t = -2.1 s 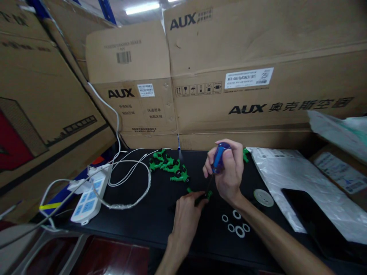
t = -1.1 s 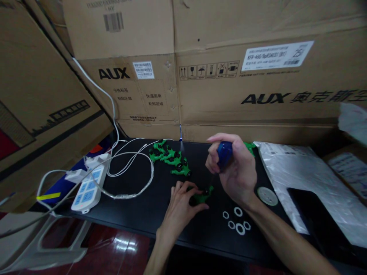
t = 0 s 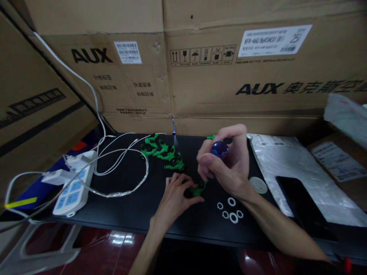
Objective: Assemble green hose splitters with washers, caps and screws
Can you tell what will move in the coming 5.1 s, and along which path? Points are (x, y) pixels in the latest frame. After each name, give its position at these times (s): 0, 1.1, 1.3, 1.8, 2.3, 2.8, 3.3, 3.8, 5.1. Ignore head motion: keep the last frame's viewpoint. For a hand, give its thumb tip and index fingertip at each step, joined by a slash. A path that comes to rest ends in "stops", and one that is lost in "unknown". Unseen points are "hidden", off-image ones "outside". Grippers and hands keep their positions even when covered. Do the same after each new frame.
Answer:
right hand: (208, 158)/(218, 143) (217, 149)/(213, 145) (221, 149)/(214, 144) (228, 143)/(207, 150) (229, 137)/(210, 142) (228, 139)/(209, 144) (226, 142)/(209, 148) (223, 144)/(209, 147) (214, 156)/(221, 145)

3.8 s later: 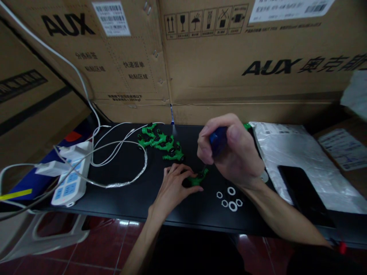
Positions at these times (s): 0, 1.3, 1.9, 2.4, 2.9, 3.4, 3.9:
blue-handled screwdriver: (216, 146) (220, 142) (220, 145) (215, 154) (218, 154) (226, 156) (216, 146)
green hose splitter: (196, 180) (197, 180) (195, 180) (196, 183) (197, 185) stops
right hand: (228, 130)/(211, 134) (217, 145)/(226, 130) (217, 129)/(238, 125) (225, 136)/(220, 130) (226, 129)/(209, 126) (237, 147)/(231, 171) (214, 115)/(202, 118)

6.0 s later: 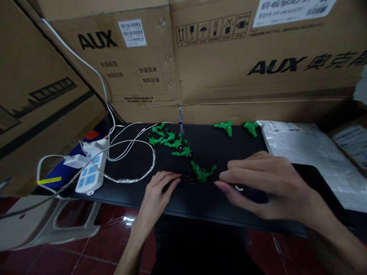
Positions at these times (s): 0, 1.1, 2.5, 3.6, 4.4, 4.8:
blue-handled screwdriver: (251, 192) (229, 164) (232, 167) (252, 130) (234, 132) (243, 138)
left hand: (180, 182)/(183, 177) (193, 168)/(196, 163) (197, 168)/(203, 167) (195, 157)/(200, 158) (197, 166)/(202, 166) (199, 168)/(202, 165)
right hand: (221, 184)/(223, 188) (210, 163)/(209, 162) (209, 174)/(203, 171) (211, 128)/(210, 131) (215, 110)/(214, 135) (290, 65)/(248, 128)

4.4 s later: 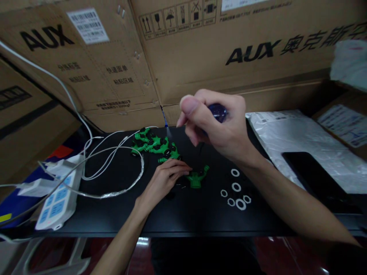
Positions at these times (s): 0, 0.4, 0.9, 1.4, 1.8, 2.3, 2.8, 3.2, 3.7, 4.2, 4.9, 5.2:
blue-handled screwdriver: (212, 121) (223, 126) (215, 130) (212, 133) (182, 138) (181, 137) (180, 139) (179, 140) (180, 139) (183, 135) (181, 137) (181, 138)

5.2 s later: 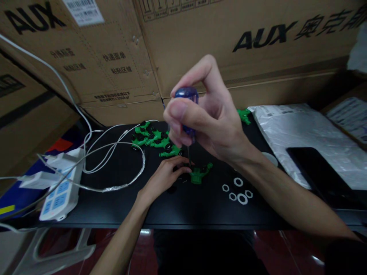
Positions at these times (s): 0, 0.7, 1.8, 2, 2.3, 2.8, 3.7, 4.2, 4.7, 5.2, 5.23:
blue-handled screwdriver: (188, 130) (191, 129) (188, 129) (191, 126) (184, 126) (175, 135) (181, 117) (190, 105) (204, 136) (308, 180) (305, 181)
right hand: (167, 111)/(192, 95) (186, 80)/(173, 94) (182, 89)/(172, 106) (173, 95)/(179, 93) (168, 88)/(156, 93) (166, 112)/(155, 109) (168, 103)/(177, 110) (172, 67)/(174, 81) (197, 125)/(202, 130) (305, 204)/(296, 182) (303, 206)/(293, 184)

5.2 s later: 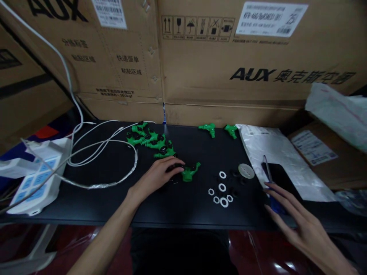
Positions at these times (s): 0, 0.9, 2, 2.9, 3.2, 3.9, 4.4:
blue-handled screwdriver: (272, 189) (262, 185) (260, 179) stops
green hose splitter: (189, 174) (183, 172) (193, 171) (199, 157) (199, 153) (199, 145) (198, 144)
left hand: (183, 170)/(186, 165) (218, 178)/(219, 177) (200, 172)/(196, 163) (207, 150)/(207, 156) (205, 148)/(205, 147) (203, 148)/(204, 149) (202, 146)/(202, 150)
right hand: (269, 209)/(264, 191) (253, 192)/(247, 182) (205, 152)/(204, 157) (203, 148)/(203, 150) stops

